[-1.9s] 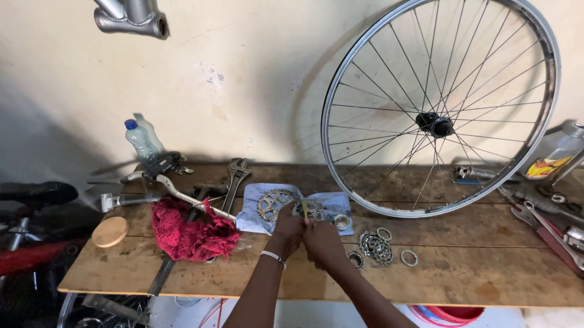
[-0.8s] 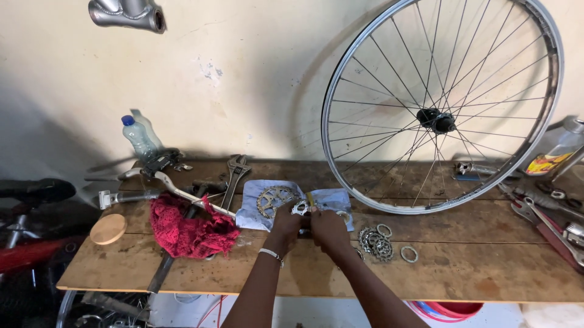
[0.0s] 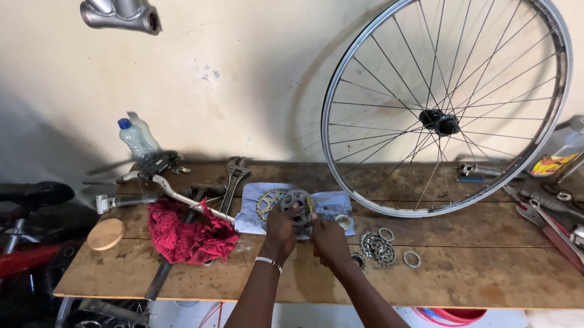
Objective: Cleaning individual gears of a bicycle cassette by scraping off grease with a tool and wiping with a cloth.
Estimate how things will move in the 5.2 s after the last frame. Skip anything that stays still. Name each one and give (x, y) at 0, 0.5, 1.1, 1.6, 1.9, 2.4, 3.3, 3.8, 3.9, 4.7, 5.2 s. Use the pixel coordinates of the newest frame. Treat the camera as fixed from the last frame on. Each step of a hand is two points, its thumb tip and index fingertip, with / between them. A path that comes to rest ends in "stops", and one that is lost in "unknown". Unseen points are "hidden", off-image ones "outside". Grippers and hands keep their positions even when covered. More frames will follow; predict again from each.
yellow cleaning brush: (311, 207) (302, 200) (307, 197) (302, 200) (302, 202) (323, 210) (314, 221) (306, 219) (309, 219) (321, 213) (320, 206)
larger silver cassette sprocket: (296, 207) (303, 204) (306, 204) (309, 205) (308, 206) (306, 217) (300, 206) (305, 196) (305, 197) (303, 207) (305, 216)
left hand: (301, 197)/(281, 199) (308, 215)/(308, 203) (308, 213)/(311, 201) (308, 214)/(308, 205) (310, 218)/(307, 206) (295, 201)/(297, 190) (288, 191)/(290, 195) (288, 185)/(296, 181) (289, 186)/(299, 179) (298, 203)/(301, 203) (288, 190)/(305, 197)
right hand: (316, 212)/(310, 238) (305, 208)/(308, 236) (310, 203)/(310, 227) (305, 208)/(304, 240) (303, 211)/(304, 242) (324, 217)/(318, 239) (315, 229)/(316, 254) (310, 228)/(319, 258) (316, 227)/(316, 243) (322, 222)/(323, 252) (316, 220)/(316, 216)

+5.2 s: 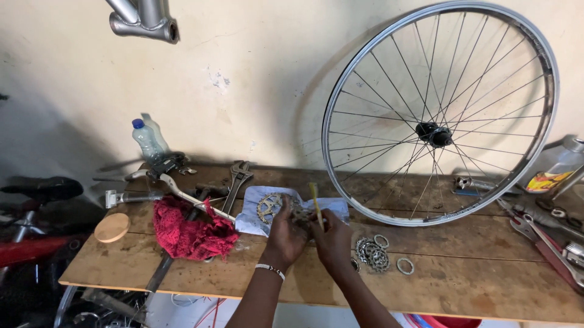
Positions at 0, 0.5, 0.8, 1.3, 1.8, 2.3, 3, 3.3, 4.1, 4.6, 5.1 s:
yellow cleaning brush: (318, 208) (308, 218) (305, 211) (306, 209) (323, 211) (373, 226) (402, 246) (412, 249) (408, 249) (389, 236) (338, 221)
larger silver cassette sprocket: (303, 217) (312, 211) (311, 209) (315, 213) (292, 216) (284, 206) (272, 209) stops
smaller silver cassette sprocket: hidden hidden hidden hidden hidden hidden hidden (379, 254) (383, 250) (356, 239) (317, 219)
left hand: (288, 192)/(304, 200) (299, 204)/(303, 206) (298, 201)/(304, 203) (304, 206)/(302, 213) (279, 208)/(280, 203) (280, 206)/(279, 195) (370, 254)/(369, 251) (360, 251)/(363, 245) (371, 240)/(374, 238) (349, 222)/(348, 220) (306, 198)/(326, 199)
right hand: (313, 221)/(313, 217) (313, 229)/(316, 253) (310, 224)/(314, 249) (309, 220)/(312, 248) (325, 214)/(326, 236) (364, 231)/(380, 262) (389, 258)/(393, 261) (395, 261)/(398, 270) (391, 260)/(395, 269) (374, 240)/(373, 261) (342, 234)/(339, 260)

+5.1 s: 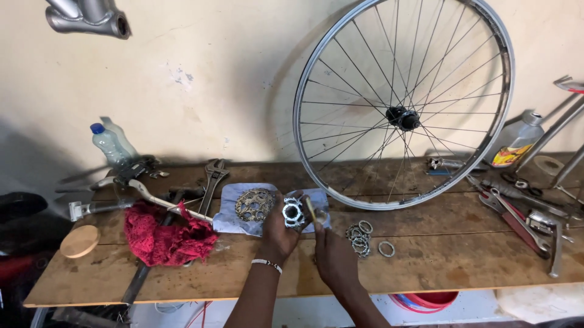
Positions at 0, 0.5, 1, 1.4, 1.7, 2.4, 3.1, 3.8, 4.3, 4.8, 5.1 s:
yellow cleaning brush: (312, 213) (289, 205) (272, 219) (270, 221) (276, 212) (263, 212) (262, 208) (269, 204) (266, 211) (281, 196) (281, 199)
smaller silver cassette sprocket: (292, 212) (278, 209) (264, 196) (264, 200) (264, 196) (262, 193) (269, 200) (274, 207) (274, 204) (277, 206) (279, 204)
left hand: (279, 192)/(300, 192) (274, 187)/(285, 190) (255, 180)/(268, 184) (252, 181)/(268, 185) (252, 178)/(269, 182) (234, 175)/(267, 176) (239, 181)/(280, 182) (236, 184)/(290, 189) (243, 182)/(262, 188) (256, 183)/(291, 184) (257, 182)/(289, 185)
right hand: (316, 225)/(317, 251) (295, 215)/(297, 242) (276, 231)/(281, 261) (276, 230)/(285, 260) (281, 222)/(289, 253) (272, 220)/(288, 243) (268, 217)/(269, 236) (278, 223)/(275, 221) (270, 221)/(271, 244) (284, 210)/(285, 226) (283, 210)/(281, 231)

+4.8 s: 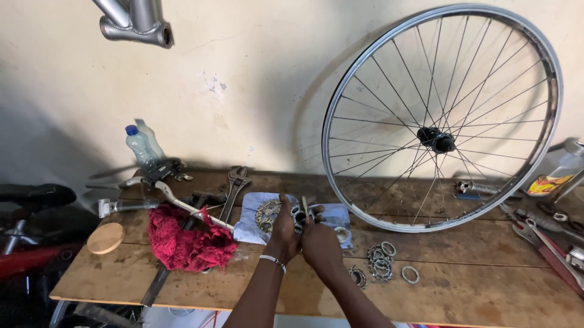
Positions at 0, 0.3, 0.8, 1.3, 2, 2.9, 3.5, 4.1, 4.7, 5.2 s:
yellow cleaning brush: (305, 208) (305, 211) (311, 214) (309, 218) (312, 220) (316, 209) (318, 207) (303, 225) (302, 224) (303, 233)
smaller silver cassette sprocket: (301, 218) (303, 216) (301, 220) (294, 213) (297, 213) (306, 217) (308, 215) (301, 214) (315, 222) (312, 223)
left hand: (281, 193)/(316, 197) (282, 192)/(314, 197) (293, 190)/(305, 207) (289, 191)/(289, 203) (293, 193)/(305, 199) (304, 201)/(308, 204) (294, 190)/(316, 200) (262, 189)/(307, 189) (268, 195)/(325, 197) (266, 197)/(325, 197)
right hand: (307, 222)/(307, 239) (307, 223)/(302, 244) (314, 225)/(316, 251) (315, 229)/(324, 258) (318, 232)/(324, 262) (323, 218)/(325, 244) (320, 221)/(320, 245) (310, 240)/(321, 264) (311, 236)/(317, 258) (310, 244)/(321, 267)

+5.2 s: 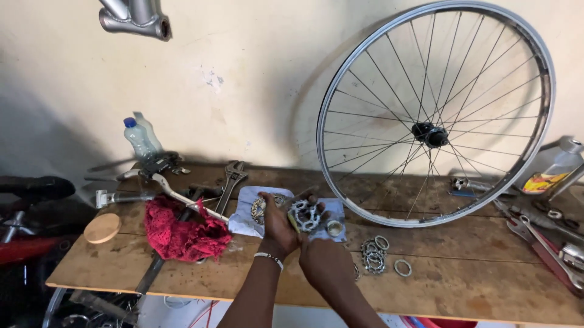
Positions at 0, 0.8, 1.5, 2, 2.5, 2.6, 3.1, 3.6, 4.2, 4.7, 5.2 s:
yellow cleaning brush: (295, 225) (313, 206) (306, 223) (339, 233) (344, 225) (347, 225) (305, 230) (302, 215) (304, 210) (300, 216) (310, 207)
smaller silver cassette sprocket: (304, 215) (299, 215) (289, 208) (307, 216) (313, 222) (310, 220) (309, 212) (310, 214) (314, 206) (307, 212) (301, 208)
left hand: (259, 189)/(317, 190) (283, 198)/(299, 193) (280, 195)/(294, 189) (304, 205)/(304, 199) (307, 204)/(314, 202) (300, 203)/(311, 201) (276, 188)/(322, 193) (279, 185)/(321, 202) (291, 178)/(323, 194) (284, 184)/(317, 195) (303, 196)/(306, 194)
right hand: (301, 236)/(313, 259) (317, 219)/(326, 239) (312, 233)/(317, 265) (349, 238)/(352, 251) (354, 229)/(356, 233) (357, 224)/(357, 222) (314, 245)/(319, 256) (312, 243)/(307, 245) (314, 228)/(311, 239) (305, 241)/(303, 251) (315, 222)/(311, 238)

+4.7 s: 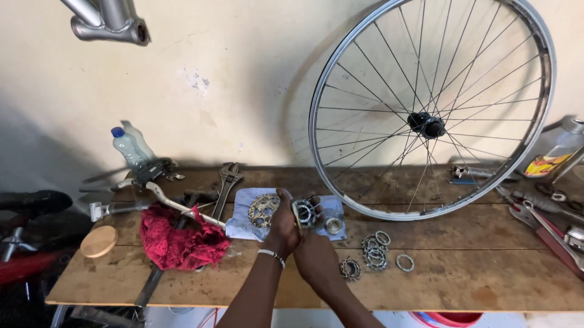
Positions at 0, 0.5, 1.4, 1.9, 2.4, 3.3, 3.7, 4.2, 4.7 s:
yellow cleaning brush: (297, 218) (307, 208) (305, 203) (303, 204) (303, 199) (303, 206) (304, 198) (298, 214) (309, 204)
smaller silver cassette sprocket: (304, 213) (298, 210) (291, 202) (290, 196) (295, 207) (294, 210) (297, 210) (290, 193) (293, 199)
left hand: (278, 186)/(313, 196) (299, 197)/(302, 195) (290, 186)/(282, 197) (291, 183)/(282, 189) (298, 193)/(300, 196) (297, 196)/(293, 203) (299, 193)/(303, 199) (280, 184)/(290, 182) (299, 197)/(298, 195)
right hand: (303, 243)/(302, 252) (313, 222)/(310, 239) (313, 239)/(306, 200) (314, 239)/(308, 211) (311, 234)/(305, 204) (311, 247)/(307, 204) (310, 235)/(308, 199) (310, 254)/(305, 216) (318, 228)/(312, 216)

